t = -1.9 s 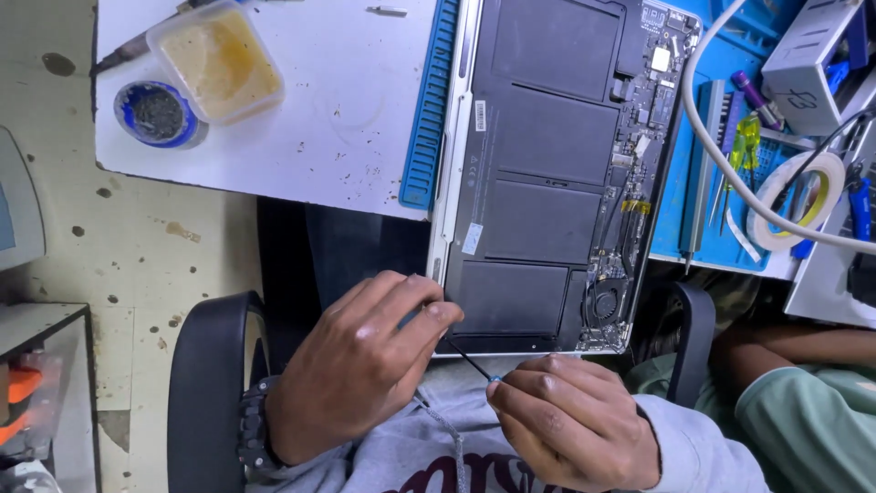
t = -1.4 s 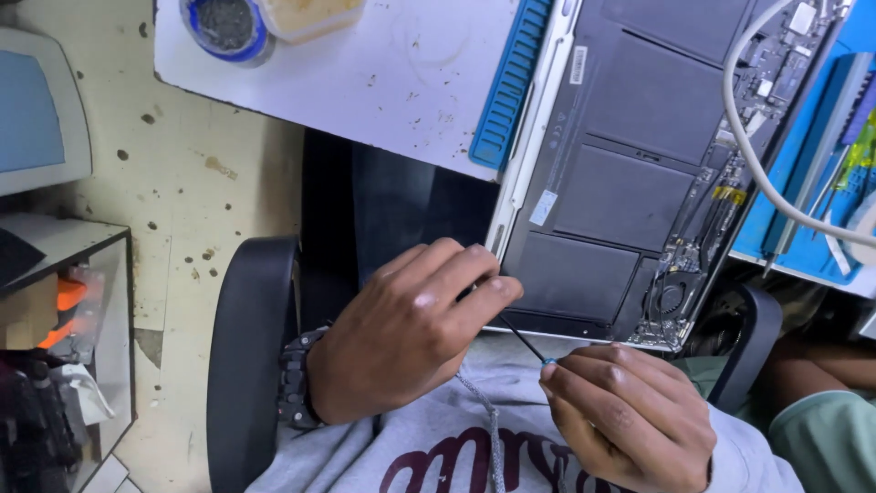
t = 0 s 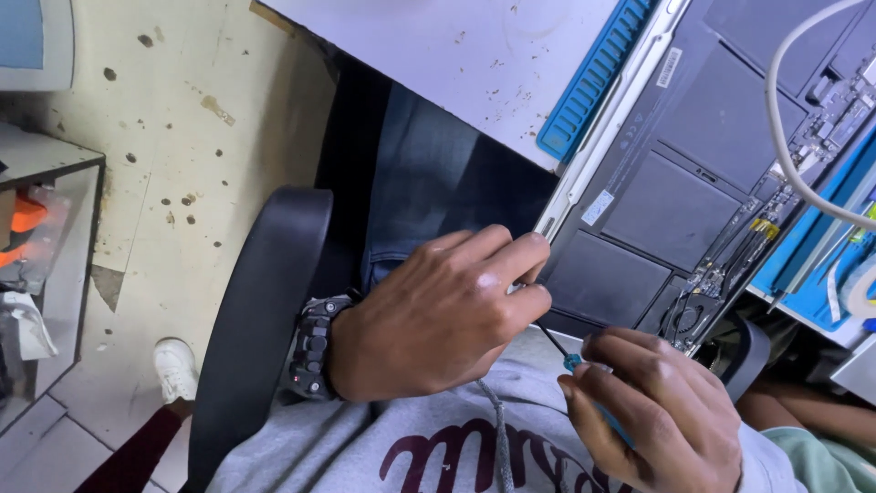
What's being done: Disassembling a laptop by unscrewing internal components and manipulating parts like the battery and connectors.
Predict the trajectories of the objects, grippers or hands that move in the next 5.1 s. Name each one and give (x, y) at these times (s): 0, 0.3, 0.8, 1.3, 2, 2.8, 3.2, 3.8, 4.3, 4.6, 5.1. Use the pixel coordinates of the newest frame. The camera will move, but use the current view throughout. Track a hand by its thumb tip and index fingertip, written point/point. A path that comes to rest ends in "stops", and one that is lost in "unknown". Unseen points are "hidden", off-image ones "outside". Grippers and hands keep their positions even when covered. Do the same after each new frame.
blue-handled screwdriver: (575, 364) (573, 362) (571, 358) (569, 358) (592, 356) (768, 441) (785, 426) (797, 418) (761, 408) (757, 411) (790, 451)
left hand: (514, 290)/(497, 316) (495, 245)/(559, 253) (523, 296)/(574, 294) (495, 290)/(505, 317) (505, 291)/(512, 307) (685, 409)/(701, 424) (721, 474)/(726, 477) (727, 381)/(735, 387) (710, 376)/(721, 379) (705, 379)/(715, 382) (708, 392)/(741, 396)
right hand: (561, 387)/(582, 368) (568, 415)/(582, 360) (562, 403)/(587, 363) (554, 397)/(562, 376) (582, 387)/(590, 377) (754, 451)/(787, 449) (778, 462)/(810, 408) (776, 437)/(735, 392) (758, 423)/(699, 379) (791, 416)/(701, 378) (757, 442)/(737, 404)

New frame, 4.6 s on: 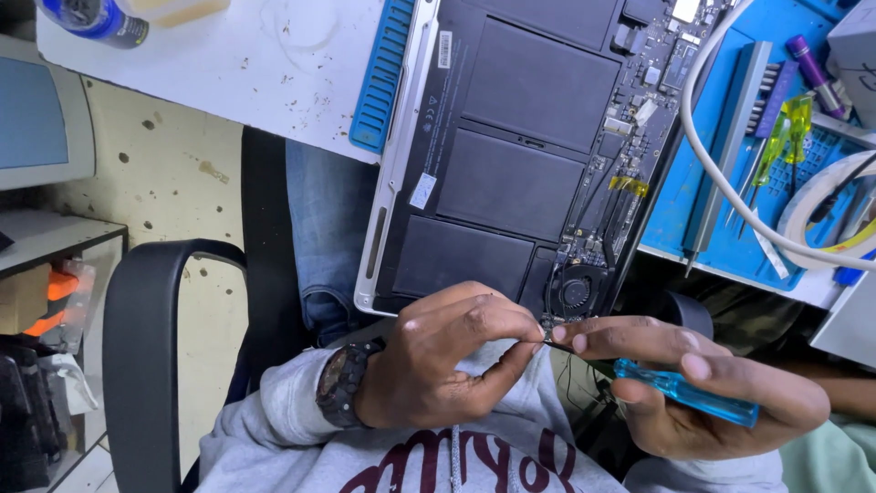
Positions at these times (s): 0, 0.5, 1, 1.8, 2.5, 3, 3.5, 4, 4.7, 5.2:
blue-handled screwdriver: (641, 374) (649, 407) (653, 409) (566, 393) (588, 374) (587, 383) (569, 376) (563, 372) (553, 362) (542, 359)
left hand: (537, 337)/(533, 336) (544, 351)/(552, 347) (522, 353)/(536, 349) (484, 297)/(503, 286) (492, 286)/(506, 281) (504, 289)/(496, 290) (491, 283)/(485, 293) (488, 283)/(487, 286) (483, 281)/(490, 274) (478, 284)/(494, 273)
right hand: (671, 373)/(588, 346) (619, 402)/(598, 364) (608, 388)/(618, 370) (556, 375)/(619, 442) (560, 354)/(572, 340) (558, 368)/(575, 347) (544, 358)/(557, 340) (537, 352)/(549, 338) (530, 348)/(541, 328) (555, 384)/(569, 371)

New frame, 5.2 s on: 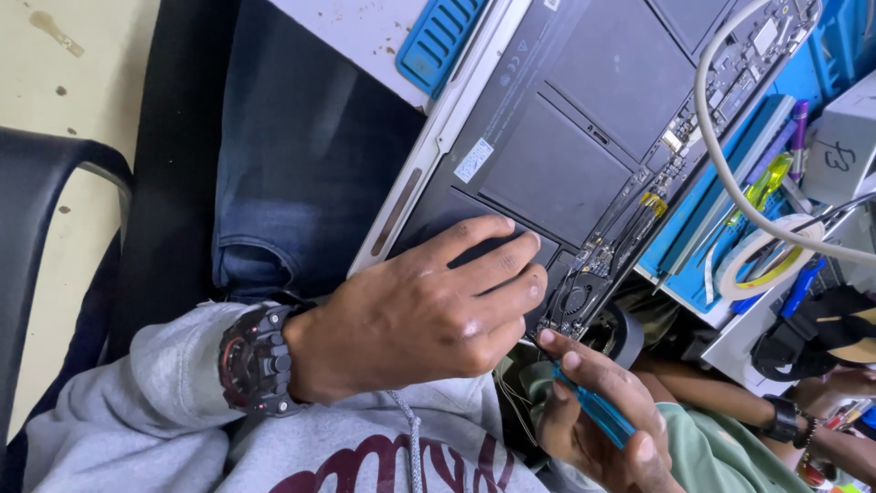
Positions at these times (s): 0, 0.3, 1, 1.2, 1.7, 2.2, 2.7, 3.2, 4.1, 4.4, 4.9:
blue-handled screwdriver: (569, 381) (573, 379) (573, 377) (563, 368) (575, 389) (573, 394) (571, 400) (573, 411) (574, 386) (589, 396) (646, 405)
left hand: (516, 290)/(532, 279) (516, 283)/(502, 305) (519, 282)/(507, 301) (514, 280)/(504, 300) (517, 280)/(506, 298) (514, 276)/(503, 292) (515, 275)/(507, 289) (511, 278)/(503, 294) (519, 271)/(506, 295) (541, 285)/(534, 282) (540, 308)/(546, 306)
right hand: (558, 399)/(641, 414) (610, 424)/(597, 357) (575, 388)/(662, 399) (559, 385)/(625, 388) (570, 395)/(634, 398) (558, 418)/(596, 381) (560, 421)/(592, 388) (581, 445)/(569, 428) (539, 400)/(599, 378) (586, 436)/(571, 420) (614, 428)/(632, 410)

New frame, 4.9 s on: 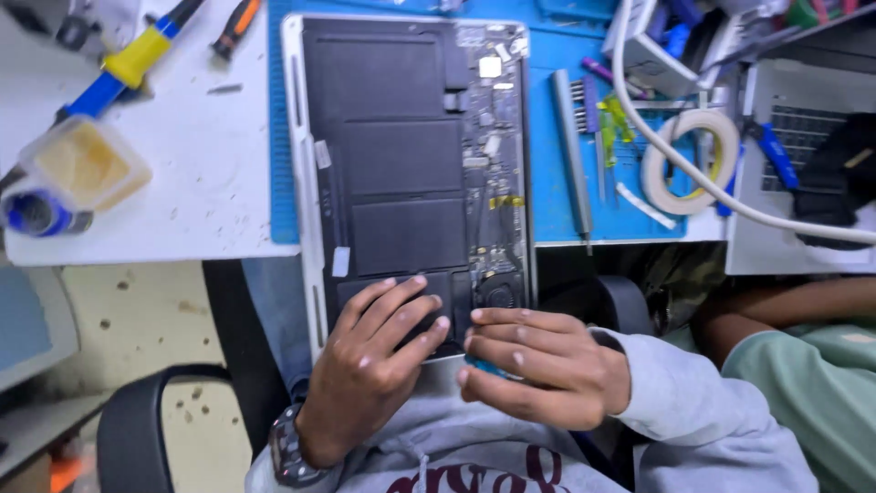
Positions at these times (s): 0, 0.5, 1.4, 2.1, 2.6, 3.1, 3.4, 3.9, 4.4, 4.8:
left hand: (424, 332)/(442, 326) (443, 347)/(451, 330) (436, 347)/(452, 333) (435, 352)/(449, 331) (385, 312)/(391, 277) (400, 317)/(407, 288) (460, 358)/(456, 316) (423, 323)/(440, 320) (425, 317)/(434, 317) (420, 327)/(432, 323)
right hand: (463, 392)/(465, 373) (481, 415)/(495, 398) (479, 410)/(488, 385) (520, 415)/(483, 404) (502, 409)/(472, 380) (536, 424)/(509, 386) (528, 411)/(483, 402) (475, 373)/(477, 343) (462, 403)/(467, 403) (478, 389)/(476, 356)

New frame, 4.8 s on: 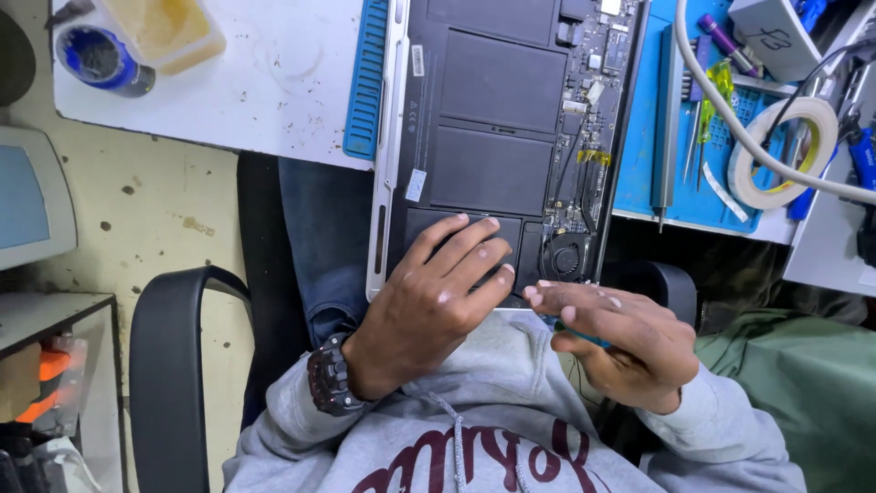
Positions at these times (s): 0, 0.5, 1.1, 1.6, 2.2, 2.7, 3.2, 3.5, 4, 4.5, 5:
blue-handled screwdriver: (558, 325) (549, 314) (558, 325) (558, 332) (538, 330) (532, 321) (560, 342) (577, 355) (580, 356) (584, 357) hidden
left hand: (492, 272)/(503, 271) (491, 260)/(509, 242) (499, 262)/(508, 249) (497, 262)/(508, 248) (498, 267)/(500, 259) (498, 265)/(501, 265) (502, 275)/(510, 271) stops
right hand: (557, 344)/(563, 310) (552, 350)/(567, 322) (544, 342)/(565, 313) (533, 358)/(541, 328) (529, 342)/(535, 336) (524, 327)/(551, 324) (545, 375)/(546, 369) (529, 352)/(561, 323) (539, 385)/(544, 370) (539, 366)/(539, 348) (557, 367)/(556, 347)

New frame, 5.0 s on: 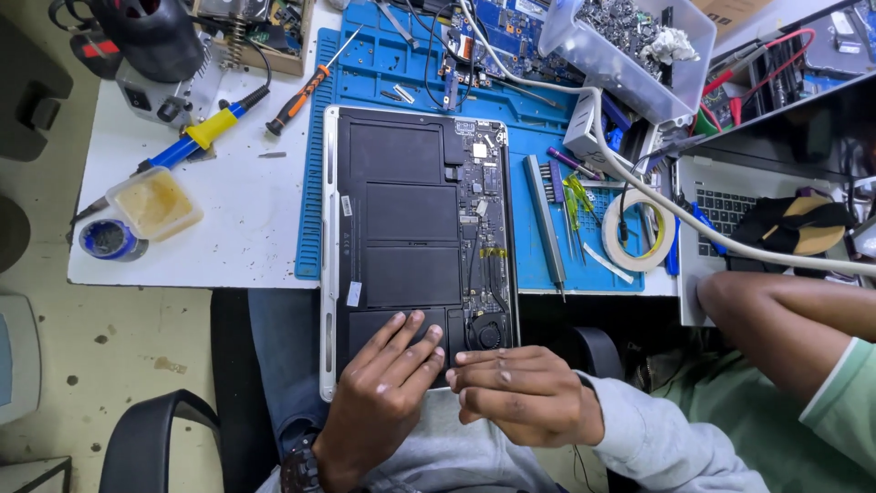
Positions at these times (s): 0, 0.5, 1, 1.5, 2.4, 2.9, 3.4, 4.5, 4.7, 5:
right hand: (465, 413)/(465, 398) (481, 419)/(442, 427) (461, 422)/(467, 401) (486, 437)/(451, 438) (473, 410)/(462, 404) (484, 418)/(441, 422) (475, 419)/(453, 406) (489, 423)/(447, 425) (455, 426)/(462, 405) (446, 437)/(444, 417)

